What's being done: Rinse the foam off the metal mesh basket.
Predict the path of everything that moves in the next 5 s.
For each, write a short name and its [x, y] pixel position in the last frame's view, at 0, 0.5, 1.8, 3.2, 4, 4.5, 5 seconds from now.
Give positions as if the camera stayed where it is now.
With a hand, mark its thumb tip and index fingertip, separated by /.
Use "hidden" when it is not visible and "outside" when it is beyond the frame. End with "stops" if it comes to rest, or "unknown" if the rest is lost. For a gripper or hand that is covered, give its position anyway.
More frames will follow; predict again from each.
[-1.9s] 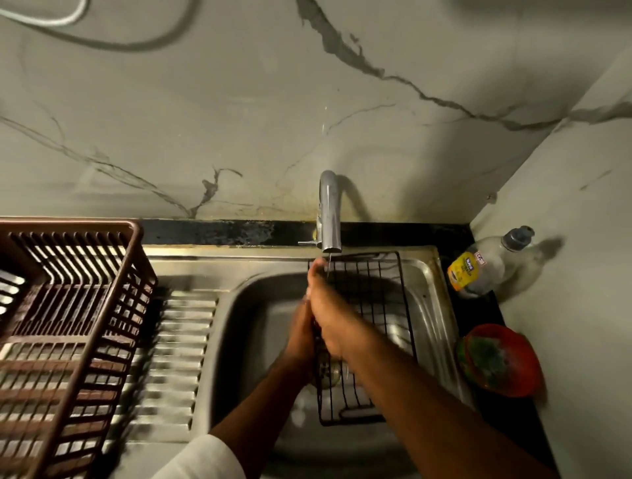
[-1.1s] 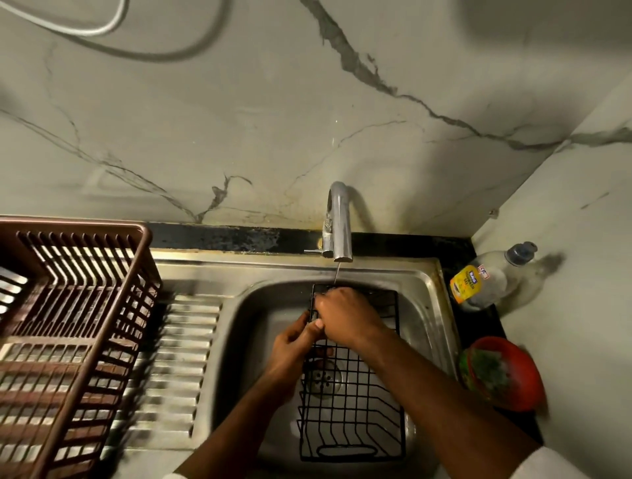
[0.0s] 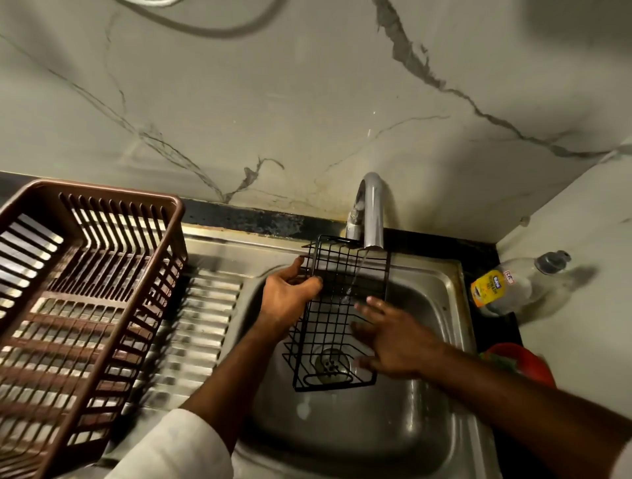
black metal mesh basket: [339, 316] [339, 319] [348, 330] [344, 312] [357, 314] [319, 311] [320, 342]
left hand: [320, 281]/[302, 259] [310, 292]/[297, 269] [308, 281]/[328, 312] [329, 261]/[328, 260] [331, 265]/[339, 264] [322, 262]/[337, 264] [306, 292]/[320, 303]
right hand: [351, 354]/[349, 321] [315, 401]/[330, 356] [395, 329]/[379, 326] [297, 326]/[331, 286] [308, 380]/[330, 324] [334, 302]/[350, 261] [328, 251]/[328, 255]

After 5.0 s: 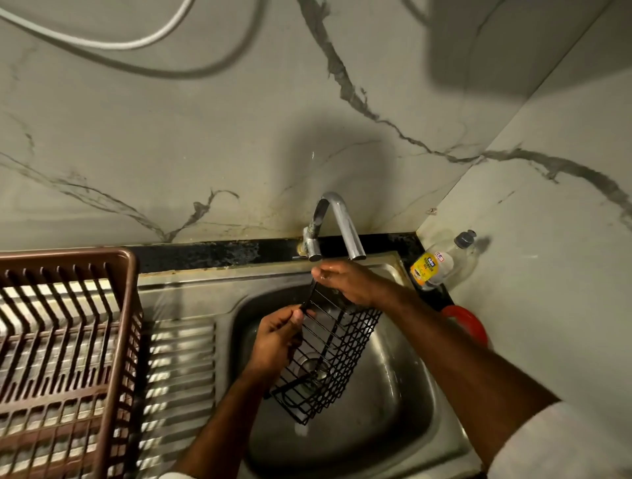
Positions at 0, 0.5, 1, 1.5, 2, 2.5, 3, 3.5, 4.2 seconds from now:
black metal mesh basket: [326, 354] [319, 315] [322, 312] [340, 316] [344, 311] [345, 309] [338, 317] [329, 314] [336, 329]
left hand: [300, 312]/[315, 318] [284, 264]/[296, 287] [276, 273]/[295, 280] [282, 266]/[297, 274] [304, 271]/[299, 282] [305, 277]/[302, 287] [308, 283]/[311, 285] [281, 270]/[293, 285] [264, 280]/[294, 297]
right hand: [313, 269]/[308, 273] [313, 255]/[319, 261] [336, 249]/[350, 242] [345, 267]/[340, 280] [350, 262]/[362, 247] [349, 261]/[363, 242] [338, 272]/[341, 275] [345, 258]/[356, 242] [367, 301]/[359, 280]

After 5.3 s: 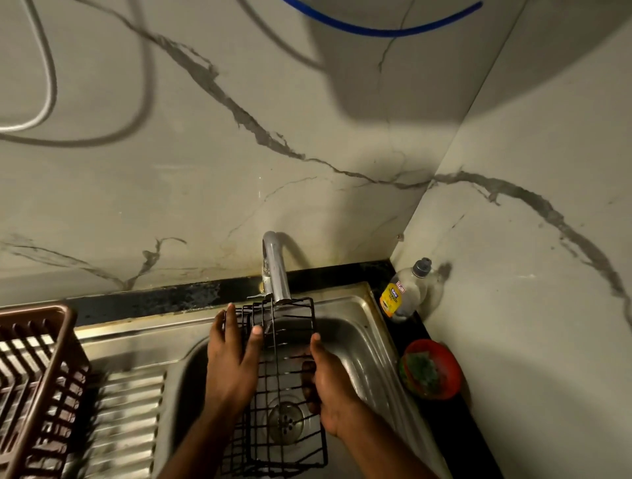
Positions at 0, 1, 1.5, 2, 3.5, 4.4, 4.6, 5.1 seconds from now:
black metal mesh basket: [278, 387] [275, 374] [279, 388] [304, 361] [252, 354] [250, 336] [254, 343] [267, 348]
left hand: [257, 328]/[230, 301] [279, 300]/[272, 271] [293, 284]/[296, 277] [273, 341]/[261, 312] [224, 351]/[229, 349] [214, 339]/[216, 331] [222, 338]/[222, 331] [219, 341]/[233, 339]
right hand: [315, 334]/[292, 360] [311, 319]/[295, 341] [318, 333]/[311, 364] [338, 324]/[321, 354] [233, 387]/[242, 329] [243, 347]/[268, 297] [264, 355]/[284, 304] [297, 323]/[294, 305]

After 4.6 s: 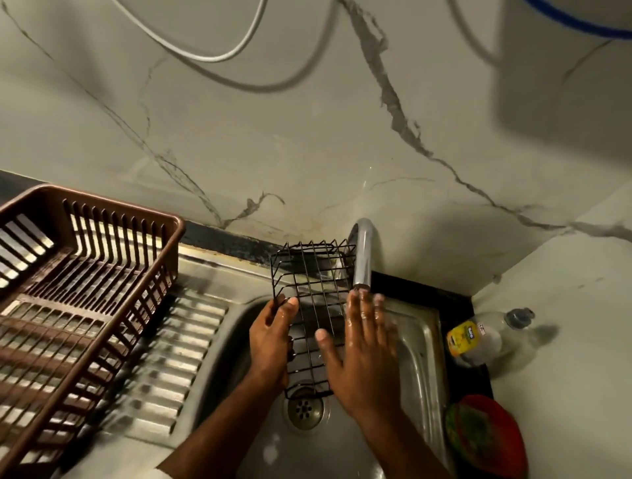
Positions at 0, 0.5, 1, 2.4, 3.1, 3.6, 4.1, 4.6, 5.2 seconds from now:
black metal mesh basket: [316, 316] [327, 326] [343, 337] [388, 353] [364, 368] [346, 342] [326, 338] [318, 326] [326, 324]
left hand: [292, 298]/[292, 293] [290, 298]/[297, 304] [320, 293]/[321, 303] [375, 292]/[369, 287] [381, 299]/[378, 319] [341, 287]/[339, 300] [338, 286]/[326, 291] [320, 274]/[308, 280] [301, 266]/[306, 276]
right hand: [325, 330]/[358, 292] [365, 315]/[365, 298] [386, 334]/[372, 329] unknown

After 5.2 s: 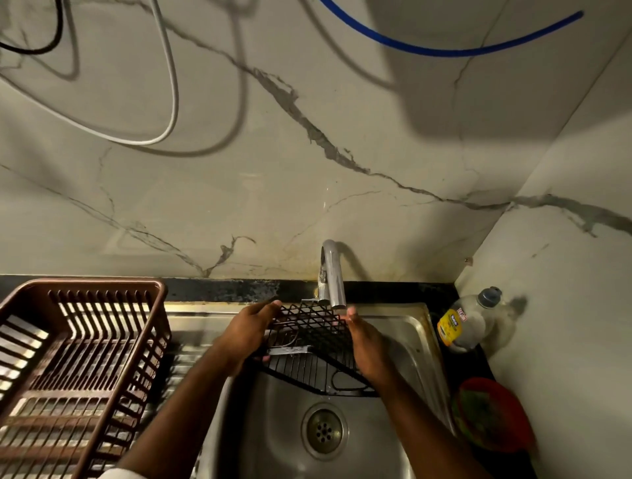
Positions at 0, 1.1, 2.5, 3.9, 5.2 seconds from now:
black metal mesh basket: [314, 348] [309, 355] [363, 391] [314, 402] [321, 373]
left hand: [278, 299]/[286, 307] [246, 320]/[263, 324] [356, 321]/[351, 316] [305, 375]/[272, 360] [276, 361]/[249, 361]
right hand: [350, 307]/[336, 318] [353, 331]/[349, 337] [366, 469]/[414, 419] [349, 341]/[335, 312] [349, 371]/[375, 338]

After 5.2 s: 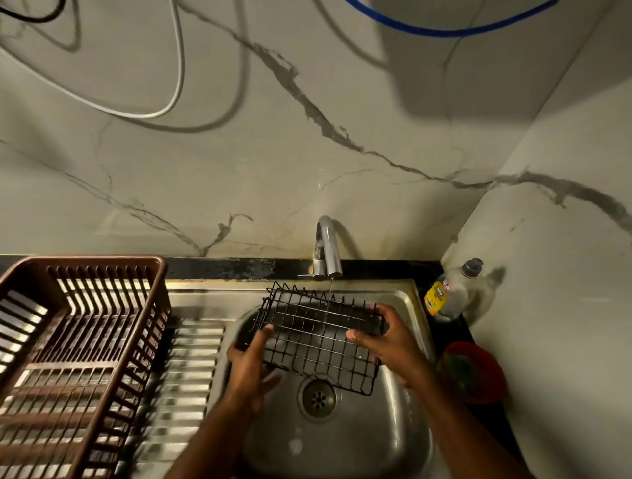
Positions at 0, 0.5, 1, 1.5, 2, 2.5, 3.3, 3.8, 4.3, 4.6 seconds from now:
black metal mesh basket: [318, 338] [319, 332] [307, 329] [315, 340] [326, 350] [318, 338] [322, 367] [331, 370] [321, 374] [325, 372]
left hand: [276, 328]/[248, 331] [292, 318]/[276, 307] [278, 309]/[272, 306] [289, 314]/[282, 310] [303, 324]/[283, 314] [298, 317]/[277, 309] [312, 399]/[294, 411] [318, 384]/[289, 363] [312, 387]/[298, 369] [318, 371]/[306, 356]
right hand: [345, 333]/[367, 306] [347, 284]/[382, 269] [321, 285]/[357, 263] [324, 284]/[337, 268] [295, 284]/[296, 279] [343, 296]/[343, 287] [331, 388]/[358, 345] [335, 385]/[368, 340] [328, 396]/[351, 347] [317, 337]/[343, 300]

